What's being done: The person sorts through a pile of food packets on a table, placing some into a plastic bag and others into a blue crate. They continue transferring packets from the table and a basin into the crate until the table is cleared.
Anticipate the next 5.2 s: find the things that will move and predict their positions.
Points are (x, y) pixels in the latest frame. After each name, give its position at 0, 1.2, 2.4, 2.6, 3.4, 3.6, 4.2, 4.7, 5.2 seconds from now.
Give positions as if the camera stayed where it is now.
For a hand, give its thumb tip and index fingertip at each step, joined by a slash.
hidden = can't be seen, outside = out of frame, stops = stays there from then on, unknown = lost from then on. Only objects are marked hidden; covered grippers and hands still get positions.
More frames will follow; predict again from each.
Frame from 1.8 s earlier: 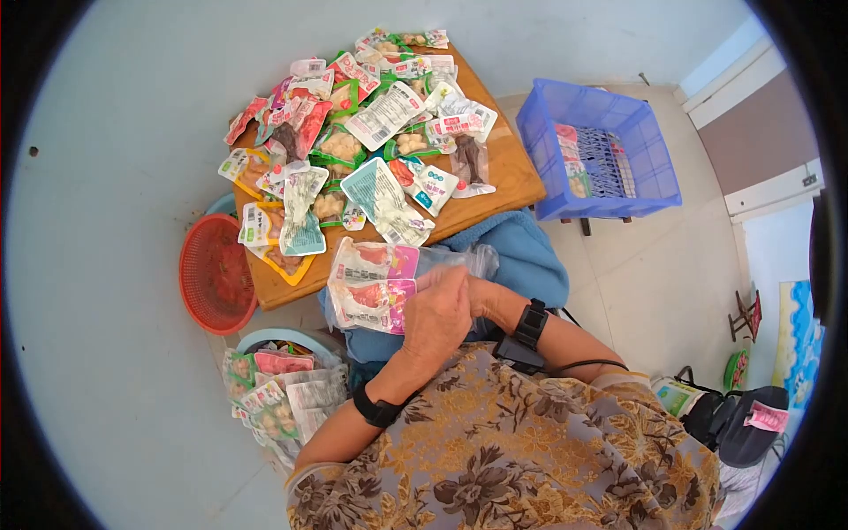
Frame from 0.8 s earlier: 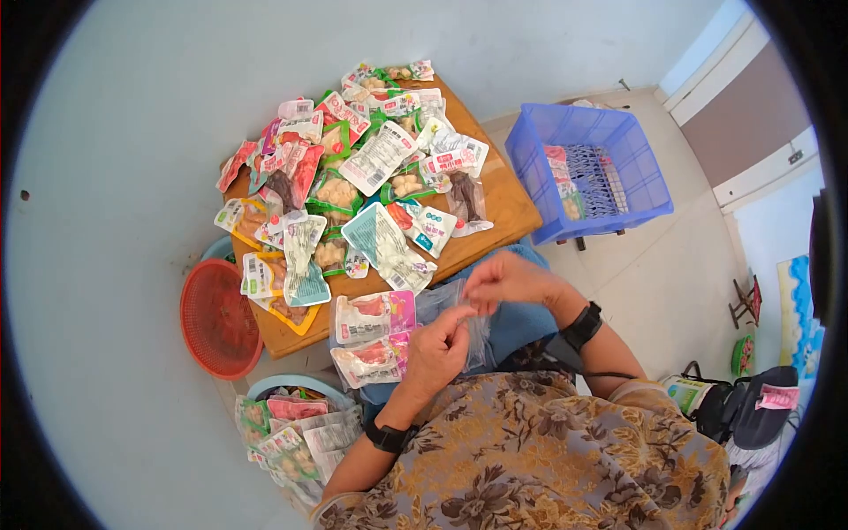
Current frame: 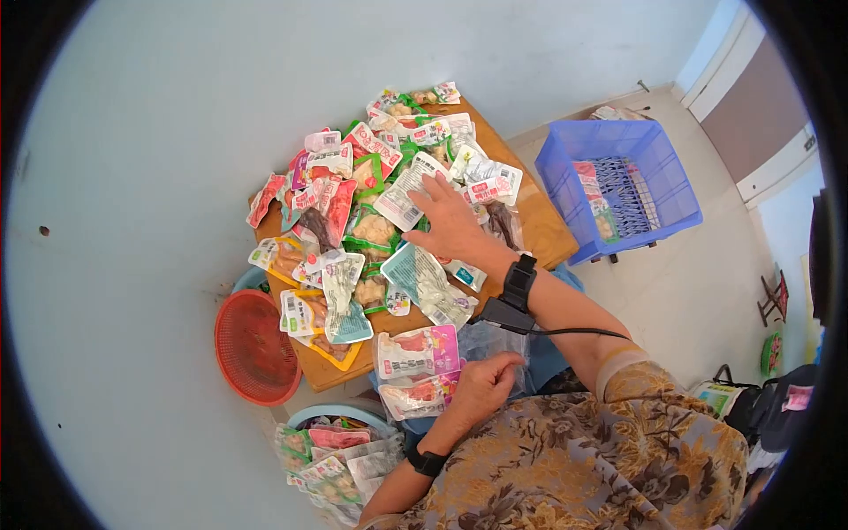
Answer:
clear zip bag with pink packets: (444, 367) (451, 368) (454, 374) (454, 374) (477, 376) (485, 373) (472, 371) (476, 368) (481, 363)
pink and white snack packet: (411, 191) (512, 187) (498, 339) (500, 338) (470, 361) (476, 358) (451, 361) (453, 356) (458, 343)
pink and white snack packet: (417, 396) (422, 399) (427, 399) (428, 399) (451, 409) (473, 404) (451, 401) (462, 397) (476, 394)
left hand: (510, 367)/(519, 360) (515, 372)/(521, 356) (518, 366)/(522, 361) (521, 367)/(526, 361) (557, 385)/(560, 380) (439, 345)/(426, 334) (396, 350)/(397, 338) (426, 350)/(406, 336) (460, 357)/(444, 327)
right hand: (410, 235)/(412, 192) (539, 191)/(530, 179) (531, 337)/(511, 325) (534, 336)/(515, 323) (507, 361)/(494, 359) (502, 357)/(498, 364) (478, 355)/(491, 369) (473, 353)/(487, 362) (463, 347)/(476, 354)

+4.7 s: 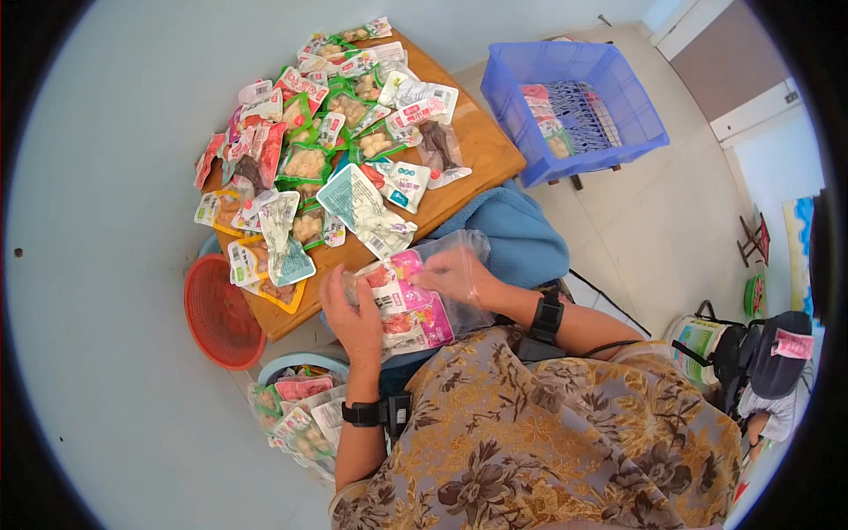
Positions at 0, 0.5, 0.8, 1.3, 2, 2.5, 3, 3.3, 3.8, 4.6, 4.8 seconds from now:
clear zip bag with pink packets: (419, 294) (423, 288) (423, 286) (434, 292) (420, 293) (357, 353) (362, 357) (352, 367) (348, 385) (400, 380) (406, 388)
pink and white snack packet: (391, 282) (395, 268) (402, 267) hidden hidden hidden hidden hidden hidden hidden hidden
pink and white snack packet: (408, 327) (421, 323) (424, 321) (423, 322) (406, 329) hidden hidden hidden hidden hidden hidden
left hand: (362, 279)/(342, 267) (397, 282)/(378, 252) (407, 282)/(388, 247) (428, 248)/(415, 226) (414, 225)/(415, 227) (276, 360)/(279, 361) (289, 380)/(293, 381) (275, 393)/(281, 396) (354, 406)/(295, 374) (394, 376)/(382, 372) (387, 380)/(379, 376)
right hand: (413, 278)/(431, 287) (403, 273)/(420, 279) (415, 266)/(430, 272) (483, 315)/(481, 318) (488, 341)/(493, 334) (475, 360)/(461, 363) (470, 325)/(424, 317) (458, 336)/(426, 333) (422, 368)/(384, 370) (409, 371)/(398, 361) (404, 367)/(393, 358)

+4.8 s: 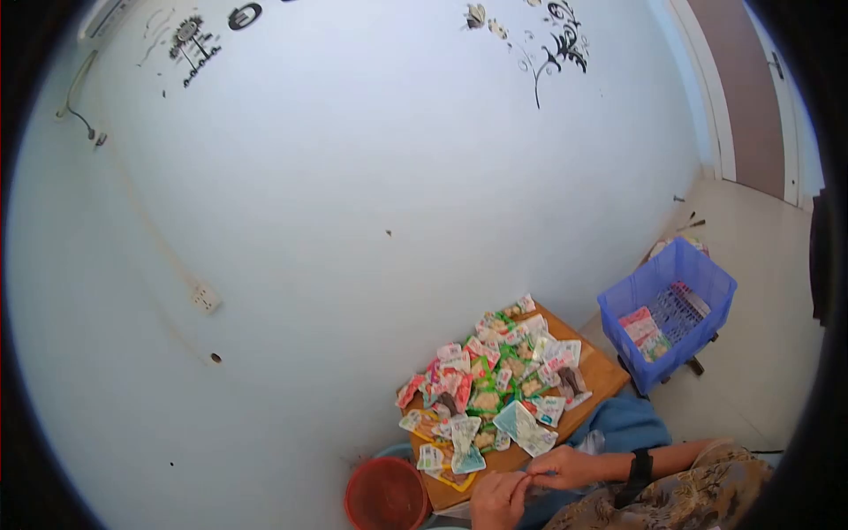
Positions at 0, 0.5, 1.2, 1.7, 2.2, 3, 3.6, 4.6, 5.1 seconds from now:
clear zip bag with pink packets: (530, 485) (539, 486) (531, 490) (507, 482) (505, 475) (498, 479) (514, 480) (522, 497) (510, 505)
left hand: (521, 468)/(517, 465) (518, 480)/(514, 483) (518, 485)/(512, 484) (464, 502)/(463, 500) (460, 486)/(463, 491) (454, 492)/(452, 490) (495, 492)/(495, 486) (494, 496)/(498, 497) (483, 500)/(489, 499)
right hand: (532, 482)/(527, 480) (533, 484)/(531, 480) (533, 477)/(528, 478) (543, 456)/(540, 463) (540, 438)/(532, 448) (537, 445)/(531, 455) (541, 470)/(532, 460) (556, 489)/(537, 470) (541, 496)/(518, 481)

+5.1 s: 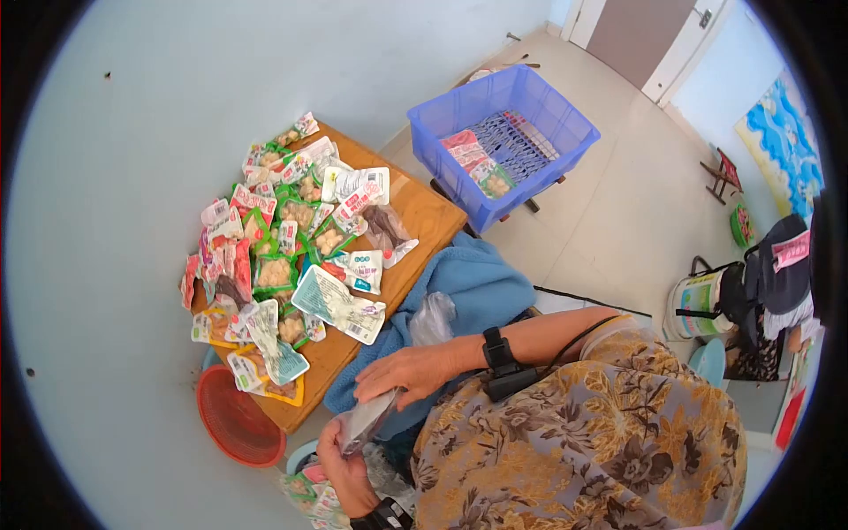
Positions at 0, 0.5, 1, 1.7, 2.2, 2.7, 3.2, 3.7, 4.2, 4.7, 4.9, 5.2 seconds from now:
clear zip bag with pink packets: (367, 419) (379, 320) (511, 117) (509, 126) (502, 134) (500, 139) (496, 134) stops
bundle of clear plastic bags: (432, 319) (432, 319) (432, 319) (432, 319) (432, 319) (432, 319) (432, 319) (432, 319) (432, 319) (419, 360) (423, 352) (427, 343)
left hand: (332, 423)/(338, 417) (294, 390)/(319, 392) (316, 327)/(322, 342) (327, 316)/(328, 331) (326, 321)/(328, 336) (326, 327)/(329, 344) (321, 332)/(325, 344) (319, 331)/(322, 339) (340, 367)/(344, 381) (325, 409)/(331, 426) (362, 384)/(363, 398) (415, 368)/(408, 352)
right hand: (404, 409)/(364, 401) (405, 323)/(392, 310) (515, 114)/(509, 112) (511, 121)/(513, 120) (504, 124)/(509, 121) (502, 124)/(506, 107) (479, 111)/(485, 101) (405, 221)/(394, 207) (384, 345)/(358, 326) (404, 331)/(393, 323) (431, 337)/(417, 327) (453, 350)/(433, 338)

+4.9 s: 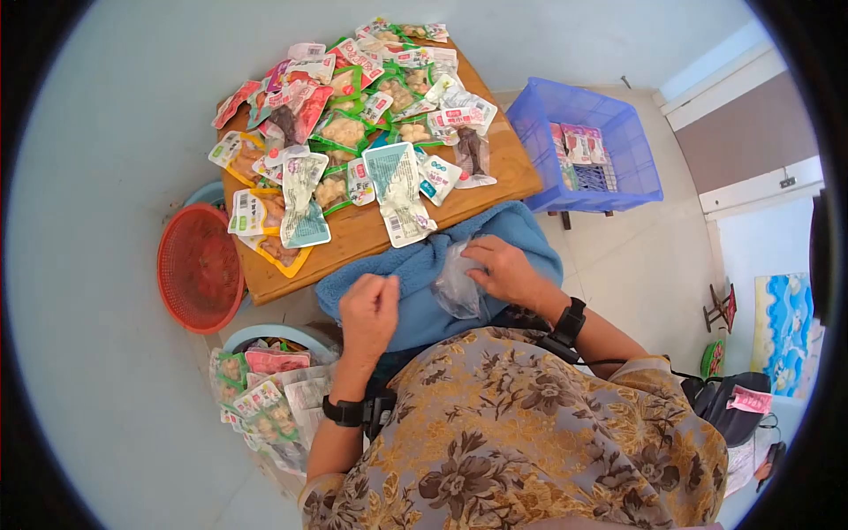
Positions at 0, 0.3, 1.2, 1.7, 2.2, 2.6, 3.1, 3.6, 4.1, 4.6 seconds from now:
empty clear zip bag: hidden hidden (498, 262) (538, 256) (592, 218) (594, 211) (578, 208) (472, 223) (422, 220) (400, 225)
bundle of clear plastic bags: (458, 281) (466, 274) (477, 272) (472, 274) (472, 273) (501, 262) (476, 299) (486, 295) stops
left hand: (391, 281)/(381, 297) (448, 291)/(449, 272) (455, 283)/(462, 256) (459, 289)/(465, 268) (452, 286)/(452, 281) (484, 275)/(504, 252) (454, 293)/(465, 283) (398, 242)/(425, 241) (348, 252)/(354, 247) (311, 250)/(316, 247)
right hand: (472, 271)/(466, 254) (482, 295)/(472, 274) (514, 283)/(521, 280) (568, 283)/(578, 278) (662, 199)/(655, 198) (656, 185)/(644, 186) (655, 173)/(638, 169) (570, 155)/(560, 162) (527, 165)/(501, 174) (499, 239)/(491, 237)

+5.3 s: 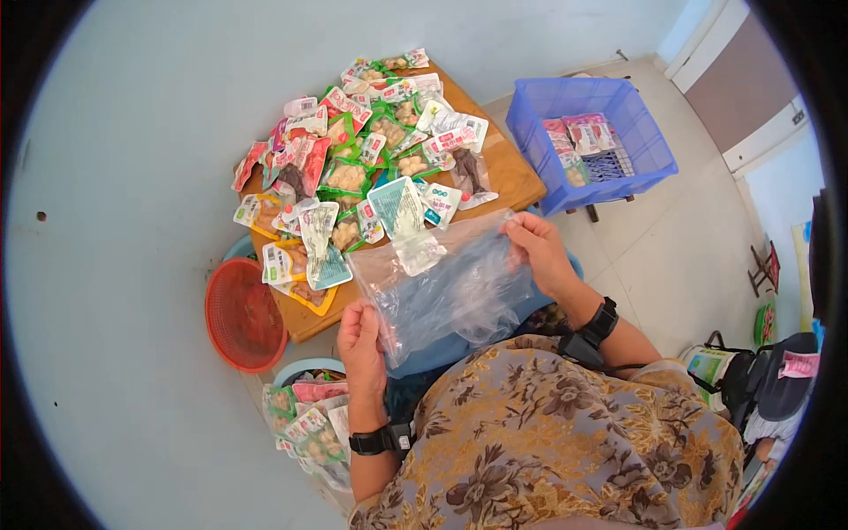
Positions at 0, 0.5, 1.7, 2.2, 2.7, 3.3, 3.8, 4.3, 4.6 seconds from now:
empty clear zip bag: (437, 285) (434, 289) (431, 307) (463, 265) (427, 278) (285, 333) (317, 306) (326, 312) (327, 312)
left hand: (370, 308)/(371, 304) (376, 312)/(375, 302) (397, 304)/(399, 296) (430, 322)/(399, 281) (390, 325)/(380, 317) (280, 367)/(268, 361) (316, 331)/(311, 327) (334, 331)/(329, 326) (332, 332)/(326, 329)
right hand: (509, 224)/(504, 233) (506, 216)/(502, 233) (471, 322)/(469, 316) (471, 308)/(456, 292) (452, 323)/(433, 305) (417, 329)/(402, 324) (440, 234)/(421, 223) (426, 239)/(402, 236) (424, 240)/(406, 235)

